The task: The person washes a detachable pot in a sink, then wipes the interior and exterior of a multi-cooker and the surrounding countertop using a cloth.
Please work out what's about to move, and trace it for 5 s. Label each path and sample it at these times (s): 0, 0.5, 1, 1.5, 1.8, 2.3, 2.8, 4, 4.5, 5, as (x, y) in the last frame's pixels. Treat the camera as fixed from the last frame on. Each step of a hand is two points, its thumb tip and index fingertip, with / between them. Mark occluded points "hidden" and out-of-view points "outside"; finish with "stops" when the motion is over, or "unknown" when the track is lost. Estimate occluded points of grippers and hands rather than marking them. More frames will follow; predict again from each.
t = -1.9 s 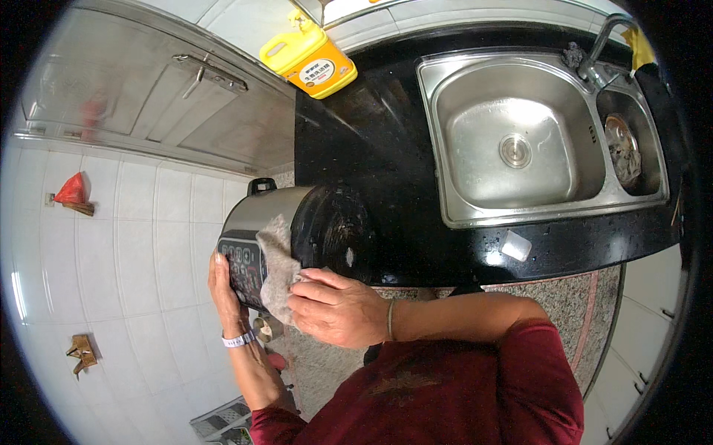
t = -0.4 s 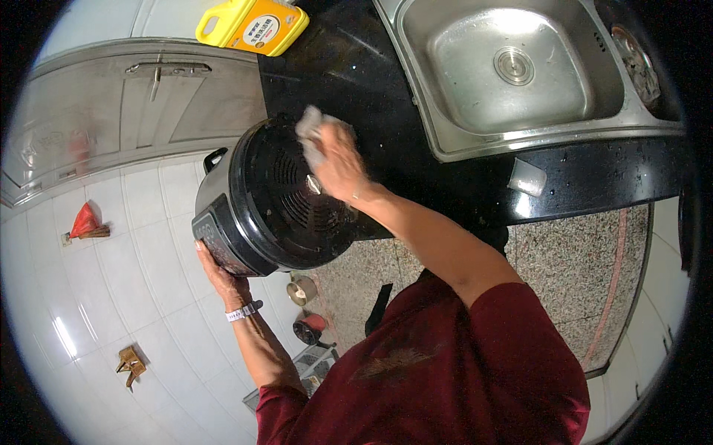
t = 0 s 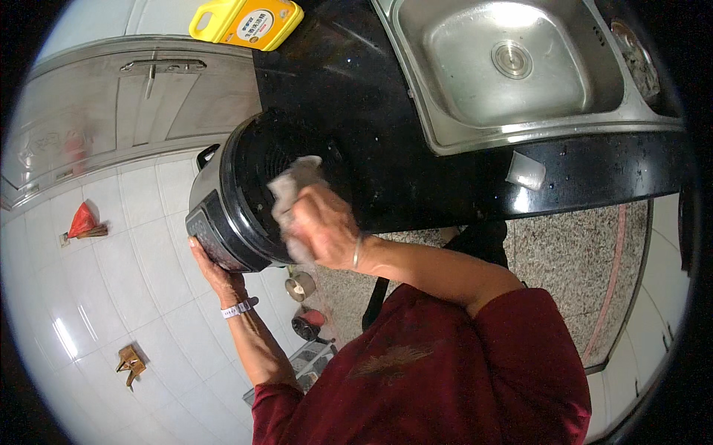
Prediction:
black and silver multi-cooker: (265, 191) (265, 190) (266, 184) (262, 187) (260, 188) (248, 182) (258, 178) (259, 180) stops
gray cleaning cloth: (290, 195) (313, 197) (327, 117) (321, 110) (267, 146) (266, 159) (308, 127) (354, 179) (323, 127) (231, 144)
right hand: (289, 229)/(299, 216) (311, 210)/(313, 194) (303, 143)/(305, 121) (310, 145)/(306, 115) (265, 229)/(262, 172) (291, 215)/(266, 187) (296, 150)/(289, 127) (355, 192)/(350, 189) (337, 165)/(319, 134) (265, 195)/(227, 170)

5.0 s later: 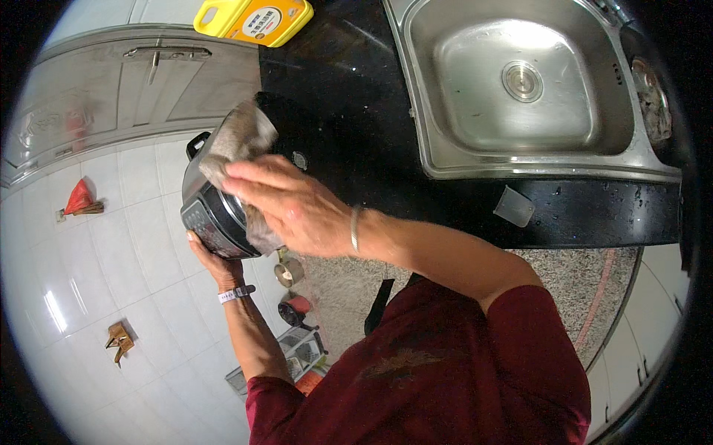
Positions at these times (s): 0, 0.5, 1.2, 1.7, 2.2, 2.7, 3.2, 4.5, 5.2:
black and silver multi-cooker: (256, 178) (255, 179) (260, 176) (260, 177) (257, 177) (262, 179) (261, 176) (267, 175) (265, 162)
gray cleaning cloth: (237, 150) (246, 124) (295, 99) (339, 249) (309, 151) (343, 134) (340, 209) (342, 241) (448, 247)
left hand: (184, 233)/(199, 209) (186, 238)/(199, 215) (183, 231)/(198, 210) (183, 231)/(198, 212) (183, 231)/(200, 212) (183, 236)/(196, 214) (183, 234)/(195, 214) (200, 234)/(213, 213) (210, 213)/(211, 196)
right hand: (267, 199)/(233, 176) (266, 163)/(247, 148) (301, 103)/(288, 92) (366, 254)/(355, 254) (314, 146)/(303, 135) (351, 131)/(338, 122) (341, 201)/(339, 183) (375, 252)/(362, 258) (471, 250)/(456, 253)

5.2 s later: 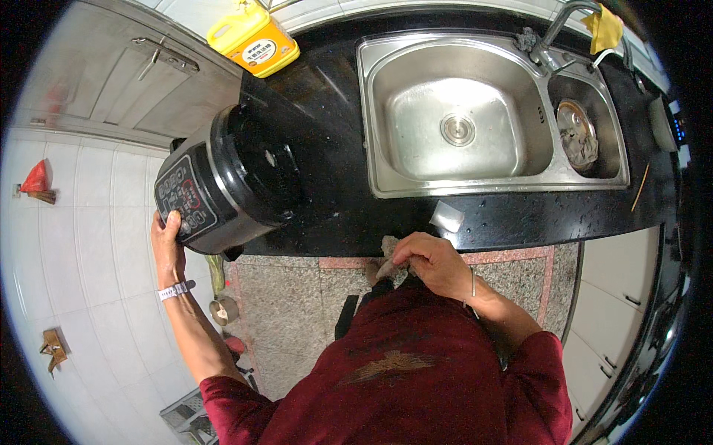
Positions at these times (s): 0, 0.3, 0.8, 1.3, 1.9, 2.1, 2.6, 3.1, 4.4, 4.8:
black and silver multi-cooker: (227, 180) (231, 167) (268, 151) (281, 153) (276, 165) (277, 164) (278, 161) (278, 161) (305, 158) (319, 156)
gray cleaning cloth: (391, 256) (396, 254) (364, 242) (357, 248) (387, 273) (409, 271) (432, 212) (381, 118) (363, 64) (347, 124)
left hand: (176, 211)/(175, 200) (190, 187)/(175, 171) (251, 168)/(204, 126) (324, 220)/(280, 155) (336, 235)/(309, 185) (334, 236)/(309, 184) (221, 242)/(216, 235) (242, 206)/(229, 199) (276, 87)/(300, 39) (302, 85)/(328, 40)
right hand: (411, 259)/(399, 260) (418, 254)/(406, 254) (364, 223)/(356, 197) (349, 232)/(342, 225) (379, 260)/(369, 250) (404, 254)/(395, 243) (422, 181)/(416, 174) (316, 97)/(336, 74) (362, 136)/(356, 105) (338, 145)/(340, 130)

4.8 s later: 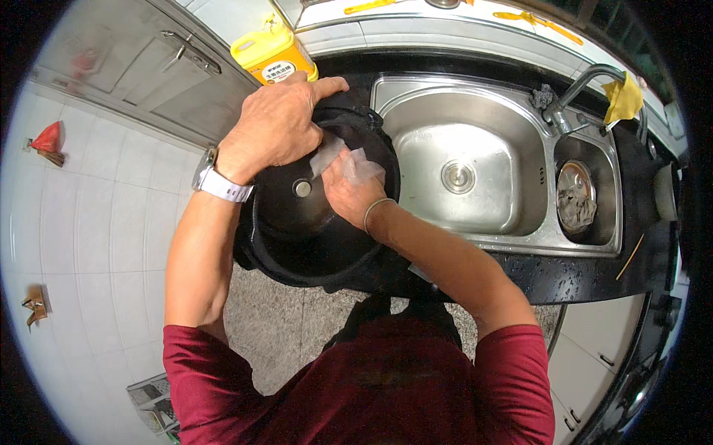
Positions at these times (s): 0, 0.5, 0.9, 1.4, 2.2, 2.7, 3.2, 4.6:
black and silver multi-cooker: (312, 198) (296, 188) (290, 184) (288, 186) (301, 174) (306, 174) (294, 183) (308, 186)
gray cleaning cloth: (348, 162) (340, 193) (380, 178) (371, 184) (375, 183) (363, 177) (316, 238) (307, 190)
left hand: (307, 128)/(339, 85) (311, 133)/(343, 94) (321, 142)/(353, 103) (324, 137)/(349, 99) (336, 135)/(346, 86) (312, 178)/(327, 100) (290, 170)/(316, 109) (290, 165)/(320, 114)
right hand: (336, 182)/(340, 167) (338, 196)/(337, 187) (318, 200)/(316, 197) (313, 213)/(319, 213) (344, 213)/(339, 197) (323, 182)/(320, 176) (310, 224)/(308, 225) (275, 144)/(271, 134)

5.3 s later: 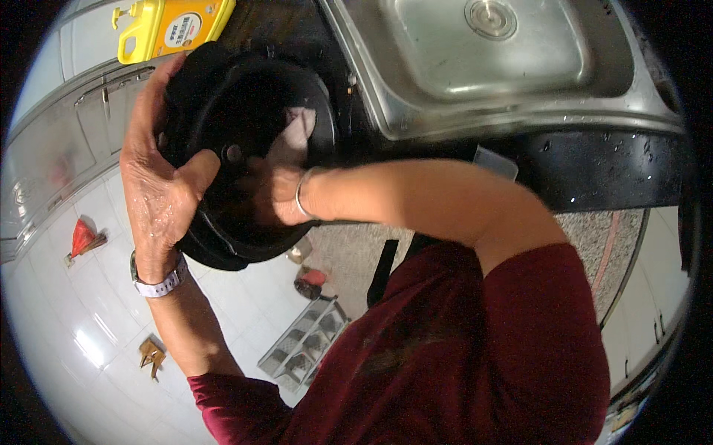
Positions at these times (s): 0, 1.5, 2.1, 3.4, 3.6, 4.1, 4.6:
black and silver multi-cooker: (245, 156) (229, 144) (211, 165) (228, 158) (236, 152) stops
gray cleaning cloth: (292, 139) (266, 119) (324, 122) (291, 154) (227, 113) (237, 113) (264, 145)
left hand: (199, 151)/(182, 57) (201, 129)/(195, 42) (212, 135)/(175, 47) (195, 122)/(182, 50) (194, 130)/(181, 56) (190, 134)/(175, 59) (189, 140)/(175, 68)
right hand: (258, 188)/(243, 181) (285, 133)/(286, 128) (310, 154)/(304, 149) (259, 128)/(259, 114) (217, 167)/(208, 160) (197, 145)/(191, 136) (271, 144)/(275, 148)

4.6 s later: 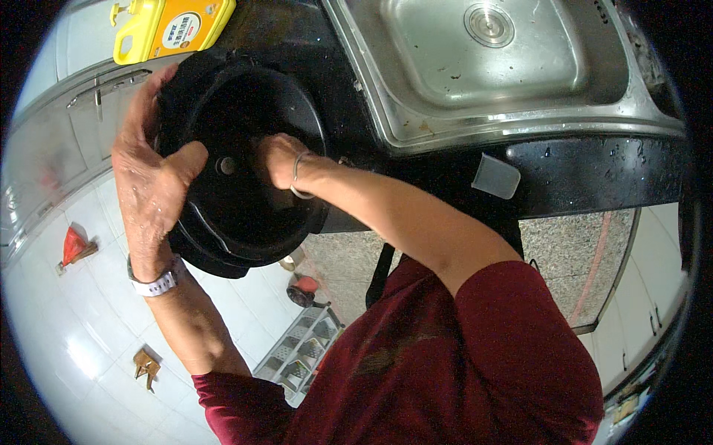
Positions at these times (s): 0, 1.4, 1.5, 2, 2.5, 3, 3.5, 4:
black and silver multi-cooker: (239, 162) (231, 159) (226, 164) (224, 162) (226, 161) (227, 159) (226, 161) (225, 164)
gray cleaning cloth: (262, 156) (282, 138) (283, 131) (213, 139) (247, 143) (218, 131) (225, 114) (223, 118)
left hand: (191, 151)/(177, 75) (187, 159)/(166, 81) (186, 157)/(163, 82) (186, 153)/(162, 79) (186, 152)/(169, 73) (184, 156)/(164, 82) (181, 167)/(162, 86) (183, 167)/(155, 96)
right hand: (268, 155)/(272, 159) (269, 183)/(263, 178) (275, 177)/(278, 171) (194, 194)/(191, 190) (241, 149)/(231, 138) (207, 189)/(191, 180) (180, 175)/(164, 152) (210, 132)/(205, 121)

